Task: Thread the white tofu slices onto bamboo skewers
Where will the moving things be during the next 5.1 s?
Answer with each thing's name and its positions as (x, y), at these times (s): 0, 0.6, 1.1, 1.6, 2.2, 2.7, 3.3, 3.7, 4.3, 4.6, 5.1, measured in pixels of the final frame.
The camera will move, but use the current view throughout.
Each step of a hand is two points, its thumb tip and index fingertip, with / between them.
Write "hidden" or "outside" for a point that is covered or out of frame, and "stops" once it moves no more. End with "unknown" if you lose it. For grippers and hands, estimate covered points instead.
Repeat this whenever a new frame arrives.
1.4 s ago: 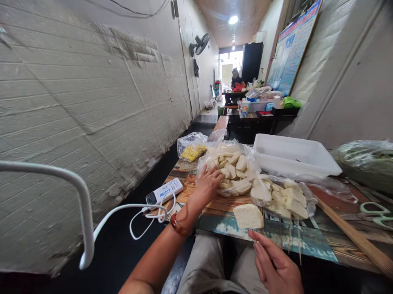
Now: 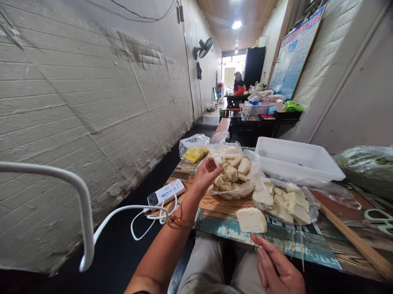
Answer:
white tofu slice: (252, 220) (252, 224) (248, 228) (246, 227) (246, 227) (247, 227) (249, 228) (250, 230) (255, 238) (259, 244) (261, 247)
white tofu slice: (217, 163) (234, 196) (233, 199) (232, 200) (234, 203) (237, 206) (239, 207) (239, 210) (244, 215) (246, 222) (248, 225)
bamboo skewer: (256, 236) (258, 242) (255, 246) (254, 245) (254, 245) (254, 243) (255, 243) (256, 246) (260, 251) hidden hidden
left hand: (224, 167)/(220, 162) (239, 199)/(236, 184) (235, 200)/(240, 191) (235, 201)/(238, 190) (238, 206)/(241, 195) (242, 210)/(246, 197) (237, 206)/(246, 200) (242, 210)/(248, 206) (248, 219)/(250, 210) (249, 224)/(251, 215) (252, 227)/(255, 219)
right hand: (257, 249)/(249, 238) (258, 254)/(251, 242) (255, 257)/(249, 245) (254, 257)/(246, 246) (255, 257)/(246, 245) (254, 254)/(248, 242) (257, 256)/(249, 247) (256, 256)/(248, 253) (256, 252)/(251, 260) (258, 255)/(262, 278) (260, 256)/(263, 280)

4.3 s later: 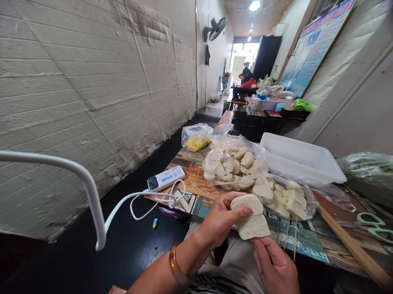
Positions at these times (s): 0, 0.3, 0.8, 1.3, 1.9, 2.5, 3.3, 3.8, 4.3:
white tofu slice: (254, 227) (257, 233) (258, 236) (258, 237) (257, 234) (258, 236) (261, 235) (255, 232) (247, 232)
white tofu slice: (248, 205) (250, 211) (252, 215) (252, 216) (250, 214) (251, 215) (252, 216) (248, 214) (242, 211)
left hand: (254, 210)/(254, 201) (254, 214)/(255, 205) (256, 217)/(258, 209) (257, 219)/(259, 214) (254, 216)/(254, 207) (254, 218)/(255, 208) (254, 216)/(259, 210) (253, 214)/(257, 211) (244, 206)/(250, 201)
right hand: (254, 241)/(247, 247) (255, 243)/(256, 263) (257, 244)/(257, 265) (258, 244)/(258, 267) (259, 246)/(256, 255) (262, 250)/(258, 259) (266, 247)/(266, 256) (258, 243)/(261, 265) (251, 241)/(251, 263)

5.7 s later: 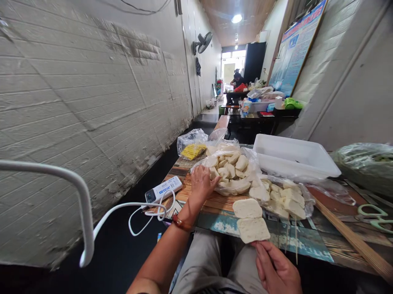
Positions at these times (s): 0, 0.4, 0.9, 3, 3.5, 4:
white tofu slice: (254, 230) (256, 229) (256, 232) hidden hidden (247, 209)
white tofu slice: (247, 209) (249, 209) (250, 210) hidden hidden (242, 192)
white tofu slice: hidden hidden hidden (229, 169) (223, 162) (218, 163)
bamboo skewer: (258, 243) (260, 243) (260, 245) hidden hidden (250, 218)
left hand: (218, 177)/(210, 174) (221, 174)/(210, 171) (220, 179)/(212, 174) (226, 175)/(229, 176) (221, 158)/(223, 158) (220, 159)/(219, 159)

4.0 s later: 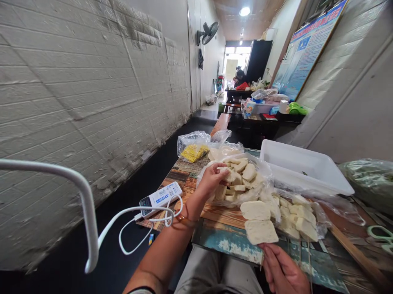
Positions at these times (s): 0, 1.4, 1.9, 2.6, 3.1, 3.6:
white tofu slice: (262, 232) (267, 256) (272, 259) (273, 259) (273, 258) (276, 260)
white tofu slice: (255, 211) (257, 230) (261, 231) (262, 233) (263, 232) (265, 233)
white tofu slice: (227, 174) (251, 209) (259, 211) (262, 213) (264, 216) (268, 218)
bamboo skewer: (266, 245) (276, 273) (280, 277) (281, 278) (281, 276) (284, 278)
left hand: (232, 171)/(228, 169) (258, 213)/(254, 198) (266, 214)/(262, 201) (270, 217)/(267, 204) (275, 223)/(272, 210) (265, 211)/(266, 208)
right hand: (264, 247)/(255, 249) (277, 275)/(268, 284) (282, 278)/(270, 282) (283, 280)/(272, 282) (282, 277)/(272, 283) (285, 279)/(274, 285)

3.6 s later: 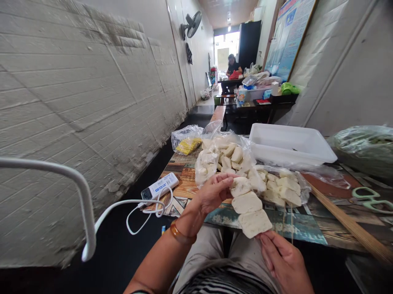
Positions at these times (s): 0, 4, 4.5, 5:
white tofu slice: (240, 186) (238, 195) (246, 193) (254, 191)
left hand: (235, 180)/(240, 180) (241, 195)/(244, 190) (224, 179)/(239, 180) (257, 187)/(259, 182)

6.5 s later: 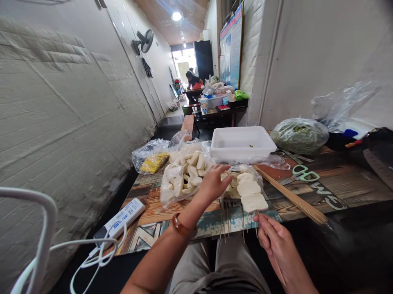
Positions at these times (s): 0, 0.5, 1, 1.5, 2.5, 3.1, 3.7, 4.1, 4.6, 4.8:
white tofu slice: (254, 203) (244, 194) (236, 187) (236, 186) (235, 189) (235, 189) hidden hidden hidden hidden
white tofu slice: (249, 189) (239, 182) (234, 177) (234, 176) (232, 179) (232, 179) hidden hidden hidden hidden
white tofu slice: (245, 178) (236, 174) (231, 171) (232, 169) (229, 173) (229, 173) hidden hidden hidden hidden
bamboo skewer: (258, 215) (248, 207) (240, 204) (238, 205) (242, 218) (242, 218) hidden hidden hidden hidden
bundle of bamboo skewers: (290, 195) (290, 195) (290, 195) (290, 195) (290, 195) (281, 187) (269, 198) (261, 203) (304, 194) (296, 198)
bamboo skewer: hidden hidden hidden hidden hidden hidden hidden hidden (232, 255) (211, 230)
left hand: (232, 177)/(232, 170) (226, 163)/(228, 166) (226, 162)/(227, 168) (227, 164)/(228, 167) (209, 191)/(214, 190) (211, 213)/(217, 215) (219, 223)/(224, 225) (232, 236)/(231, 246) (222, 273)/(217, 278) (209, 253)/(205, 261)
right hand: (258, 216)/(255, 222) (248, 204)/(243, 210) (236, 193)/(233, 196) (235, 196)/(232, 198) (285, 213)/(282, 207) (284, 193)/(287, 194) (259, 188)/(263, 187) (244, 204)/(250, 200) (294, 182)/(292, 178) unknown

